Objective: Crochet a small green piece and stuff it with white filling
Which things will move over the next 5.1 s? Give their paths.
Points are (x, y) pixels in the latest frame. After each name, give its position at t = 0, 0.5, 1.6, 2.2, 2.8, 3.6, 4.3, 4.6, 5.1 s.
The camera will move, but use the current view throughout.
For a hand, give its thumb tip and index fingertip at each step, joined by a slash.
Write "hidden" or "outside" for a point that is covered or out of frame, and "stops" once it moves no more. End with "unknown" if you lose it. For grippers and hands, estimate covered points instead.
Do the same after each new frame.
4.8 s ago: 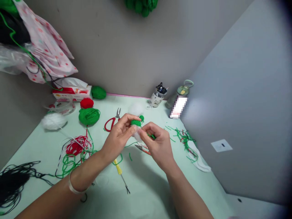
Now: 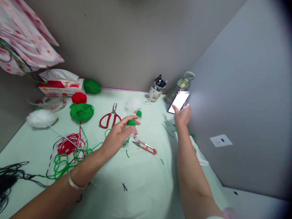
green crochet piece with white stuffing: (131, 125) (129, 123) (131, 126) (120, 110) hidden hidden hidden hidden hidden
smartphone in a dark red case: (179, 102) (178, 100) (161, 102) (156, 105) (161, 102) (165, 95) (164, 94) (164, 92) (161, 93)
white printed pen holder can: (156, 92) (156, 92) (148, 87) (137, 89) (141, 90) (158, 91) (155, 89) stops
black hair claw clip: (159, 81) (159, 81) (143, 80) (108, 92) (108, 92) (108, 92) (108, 92) (109, 94) (132, 80)
left hand: (137, 125)/(139, 118) (134, 123)/(138, 116) (138, 126)/(141, 119) (127, 99)/(129, 103) (136, 86)/(133, 85) (160, 91)/(161, 85) (116, 86)/(115, 82) (113, 90)/(113, 87) (132, 80)/(131, 77)
right hand: (173, 104)/(185, 103) (171, 106)/(185, 102) (161, 105)/(169, 97) (155, 109)/(160, 97) (158, 104)/(165, 94) (163, 98)/(172, 89) (160, 96)/(170, 87) (159, 96)/(168, 87) (157, 96)/(167, 87)

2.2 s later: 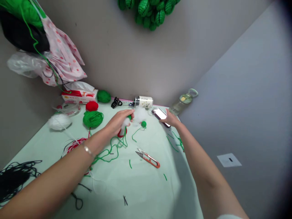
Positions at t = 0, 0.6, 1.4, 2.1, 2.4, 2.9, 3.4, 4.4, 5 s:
smartphone in a dark red case: (161, 117) (166, 115) (170, 109) (169, 107) (168, 106) (165, 106) (166, 106) (166, 103) (164, 104)
white printed pen holder can: (144, 102) (147, 102) (163, 105) (161, 102) (161, 102) (161, 102) (161, 102) (158, 103) (155, 103)
black hair claw clip: (116, 102) (116, 102) (116, 102) (116, 102) (117, 103) (140, 93) (165, 88) (161, 92) (161, 92)
left hand: (135, 110)/(136, 114) (143, 98)/(140, 97) (165, 104)/(166, 99) (125, 97)/(125, 94) (122, 101)/(122, 98) (140, 93)/(139, 90) (166, 88)/(164, 84) (163, 98)/(161, 95) (157, 91)/(154, 93)
right hand: (159, 121)/(165, 109) (163, 116)/(170, 107) (168, 111)/(176, 103) (165, 109)/(175, 102) (164, 109)/(173, 101) (162, 109)/(172, 101) (161, 107)/(172, 101) (162, 105)/(171, 97) (171, 108)/(171, 107)

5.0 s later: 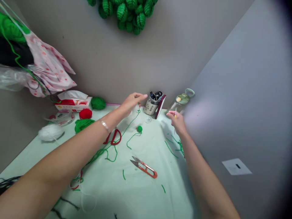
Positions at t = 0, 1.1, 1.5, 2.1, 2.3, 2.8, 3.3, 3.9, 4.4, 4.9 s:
green crochet piece with white stuffing: hidden (125, 155) (126, 154) (121, 153) (119, 151) (120, 151) (119, 150) (120, 154) (123, 156) (123, 157)
yellow-handled crochet hook: (176, 116) (140, 158) (140, 157) (138, 160) (134, 171) (131, 179) (134, 179) (132, 189) (133, 195) (122, 209)
left hand: (146, 94)/(146, 97) (124, 154)/(124, 151) (122, 150)/(122, 156) (123, 151)/(123, 146) (122, 150)/(122, 145) (124, 153)/(126, 142) (122, 154)/(125, 143) (121, 156)/(128, 151) (122, 155)/(131, 151) (123, 158)/(128, 155)
right hand: (165, 111)/(166, 109) (128, 154)/(127, 149) (130, 152)/(127, 151) (133, 150)/(131, 152) (130, 155)/(123, 157) (122, 158)/(117, 169) (124, 156)/(122, 163) (119, 159)/(117, 169) (121, 160)/(118, 174) (116, 167)/(115, 184)

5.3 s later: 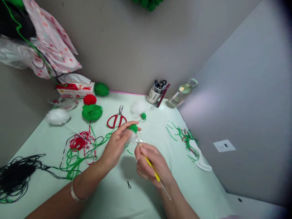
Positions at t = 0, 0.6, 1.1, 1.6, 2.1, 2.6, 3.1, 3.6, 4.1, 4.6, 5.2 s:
green crochet piece with white stuffing: (133, 131) (138, 134) (138, 137) (123, 123) (131, 129) (132, 129) (133, 130) (138, 132) (133, 134) (138, 134) (134, 134)
yellow-handled crochet hook: (154, 170) (156, 164) (143, 172) (149, 166) (149, 134) stops
left hand: (134, 129)/(137, 121) (141, 135)/(142, 128) (139, 136)/(143, 134) (123, 121)/(126, 115) (132, 128)/(135, 121) (134, 128)/(136, 122) (134, 129)/(135, 124) (137, 131)/(141, 125) (136, 133)/(134, 132) (142, 138)/(140, 131) (137, 133)/(136, 135)
right hand: (137, 148)/(135, 161) (142, 140)/(140, 147) (137, 143)/(135, 155) (142, 152)/(133, 165) (140, 129)/(135, 131) (134, 140)/(132, 139) (149, 130)/(151, 136) (139, 135)/(146, 143) (135, 144)/(137, 151) (139, 139)/(145, 146) (136, 139)/(139, 147)

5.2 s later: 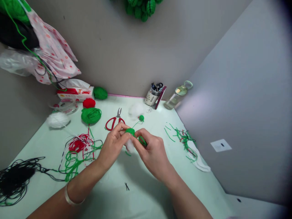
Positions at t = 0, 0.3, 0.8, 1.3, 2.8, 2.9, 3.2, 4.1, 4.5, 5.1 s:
green crochet piece with white stuffing: (130, 134) (136, 133) (128, 136) (132, 136) (132, 132) (131, 132) (125, 133) (127, 134) (129, 132) (124, 129)
left hand: (133, 133)/(131, 135) (135, 133)/(138, 130) (132, 134)/(129, 135) (137, 136)/(135, 133) (137, 135)/(134, 129) (136, 135)/(133, 130) (129, 132)/(127, 131) (130, 132)/(130, 131) (135, 132)/(132, 130) (128, 129)/(124, 125)
right hand: (132, 139)/(135, 146) (138, 136)/(142, 144) (132, 143)/(133, 150) (136, 139)/(139, 147) (137, 135)/(140, 142) (136, 135)/(138, 144) (127, 140)/(127, 149) (128, 140)/(129, 145) (132, 138)/(131, 145) (137, 141)/(144, 150)

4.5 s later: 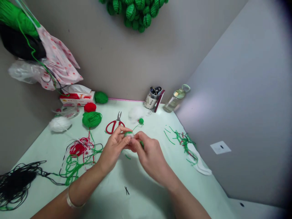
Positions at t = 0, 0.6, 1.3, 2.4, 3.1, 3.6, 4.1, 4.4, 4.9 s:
green crochet piece with white stuffing: (129, 134) (123, 132) (130, 135) (124, 136) (130, 131) (124, 132) (127, 131) (124, 135) (115, 123)
yellow-handled crochet hook: (151, 146) (151, 146) (151, 146) (151, 146) (151, 146) (151, 146) (151, 146) (151, 146) (148, 140)
left hand: (134, 134)/(131, 133) (127, 132)/(124, 128) (132, 133)/(130, 132) (128, 135)/(126, 132) (132, 134)/(132, 126) (128, 134)/(127, 129) (131, 133)/(130, 127) (128, 133)/(127, 129) (118, 124)/(116, 119)
right hand: (131, 140)/(130, 147) (136, 143)/(142, 152) (133, 136)/(137, 147) (126, 147)/(123, 153) (131, 134)/(131, 146) (127, 135)/(125, 149) (128, 138)/(127, 148) (122, 148)/(117, 152) (150, 141)/(145, 140)

